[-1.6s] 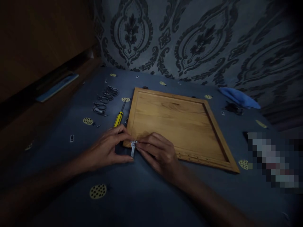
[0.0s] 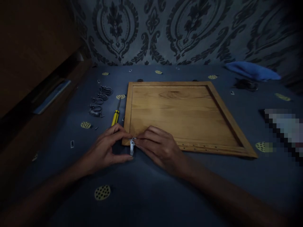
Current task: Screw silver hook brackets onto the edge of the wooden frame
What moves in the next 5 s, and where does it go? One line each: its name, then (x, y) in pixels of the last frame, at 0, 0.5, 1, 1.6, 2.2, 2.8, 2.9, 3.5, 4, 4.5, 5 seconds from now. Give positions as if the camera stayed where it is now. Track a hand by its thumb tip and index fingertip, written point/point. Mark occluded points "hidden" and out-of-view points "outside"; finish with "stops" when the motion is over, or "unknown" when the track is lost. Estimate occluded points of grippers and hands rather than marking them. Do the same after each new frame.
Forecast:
yellow and black screwdriver: (116, 113) (116, 113) (116, 113) (116, 113) (114, 119) (154, 103) (152, 106) (163, 120) (161, 121) (154, 122) (131, 117)
right hand: (137, 144)/(133, 145) (137, 143)/(135, 148) (137, 142)/(135, 145) (139, 137)/(136, 144) (117, 119)/(114, 122) (147, 106)/(149, 98) (144, 109)/(146, 105) (150, 122)/(153, 120) (149, 124)/(150, 123) (135, 129)/(145, 127) (117, 132)/(132, 129)

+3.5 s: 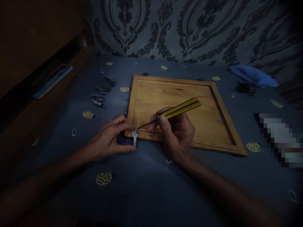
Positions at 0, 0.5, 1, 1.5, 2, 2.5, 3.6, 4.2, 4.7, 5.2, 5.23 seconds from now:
yellow and black screwdriver: (170, 113) (169, 115) (162, 115) (140, 108) (165, 111) (161, 113) (162, 112) (170, 113) (167, 113) (156, 109) (155, 108)
left hand: (136, 147)/(135, 132) (136, 147)/(136, 131) (135, 146)/(136, 131) (137, 147)/(137, 131) (137, 148)/(136, 132) (137, 147)/(136, 131) (129, 144)/(138, 137) (133, 142)/(136, 136) stops
right hand: (159, 114)/(160, 113) (158, 116)/(158, 116) (144, 120)/(152, 119) (127, 121)/(140, 120) (147, 118)/(157, 119) (142, 120)/(151, 119) (146, 117)/(154, 119) (152, 118)/(158, 119) (149, 120)/(156, 120) (147, 117)/(143, 106) (146, 116)/(142, 107)

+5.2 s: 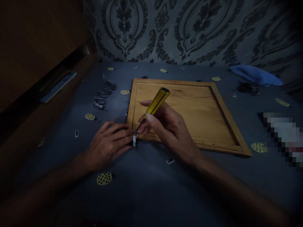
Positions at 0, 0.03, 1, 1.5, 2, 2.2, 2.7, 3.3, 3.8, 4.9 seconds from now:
yellow and black screwdriver: (152, 109) (151, 108) (143, 109) (143, 111) (140, 118) (140, 114) (143, 113) (155, 109) (149, 111) (153, 107)
right hand: (142, 116)/(140, 107) (142, 115)/(140, 108) (128, 112)/(138, 110) (128, 116)/(138, 110) (119, 124)/(142, 117) (127, 118)/(139, 114) (130, 119)/(136, 112) (139, 103)/(149, 103) (130, 111)/(145, 110) (136, 105)/(149, 105)

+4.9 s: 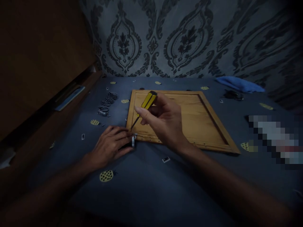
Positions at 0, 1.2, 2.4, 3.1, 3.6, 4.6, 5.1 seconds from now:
yellow and black screwdriver: (144, 109) (137, 117) (136, 115) (140, 113) (143, 111) (138, 114) (138, 114)
right hand: (132, 107)/(142, 108) (124, 119)/(138, 120) (125, 119)/(135, 118) (130, 109)/(141, 113) (135, 109)/(142, 112) (129, 118)/(137, 120) (126, 115)/(143, 117)

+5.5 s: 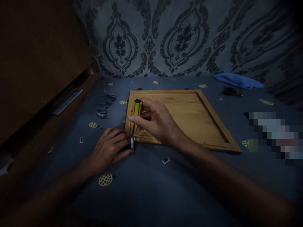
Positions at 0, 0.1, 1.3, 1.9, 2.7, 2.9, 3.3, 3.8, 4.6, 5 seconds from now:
yellow and black screwdriver: (136, 115) (134, 116) (128, 119) (129, 125) (129, 125) (129, 125) (129, 125) (129, 125) (130, 125) (112, 112)
left hand: (132, 147)/(134, 141) (133, 147)/(134, 141) (133, 148)/(134, 141) (132, 148)/(134, 140) (132, 148)/(134, 140) (132, 148)/(134, 140) (132, 148)/(134, 140) (132, 148)/(134, 141) (124, 122)/(126, 122) (113, 107)/(110, 105)
right hand: (125, 117)/(138, 117) (126, 121)/(133, 120) (130, 123)/(130, 125) (138, 135)/(135, 136) (143, 147)/(129, 139) (144, 146)/(130, 140) (145, 147)/(129, 139) (142, 148)/(128, 140) (143, 147)/(129, 141) (142, 147)/(130, 139)

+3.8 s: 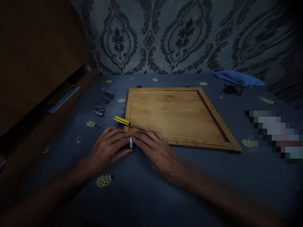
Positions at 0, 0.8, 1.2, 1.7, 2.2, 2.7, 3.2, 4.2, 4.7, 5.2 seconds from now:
yellow and black screwdriver: (128, 124) (129, 123) (110, 111) (116, 119) (118, 122) (122, 120) (135, 115) (130, 119) (130, 118) (128, 117)
left hand: (131, 148)/(133, 140) (123, 121)/(125, 121) (110, 105)/(107, 103) (120, 116)/(116, 116) (122, 119)/(119, 118) (127, 118)/(124, 115) (143, 118)/(138, 100) (138, 120)/(138, 102) (136, 119)/(139, 103) (136, 119)/(136, 100)

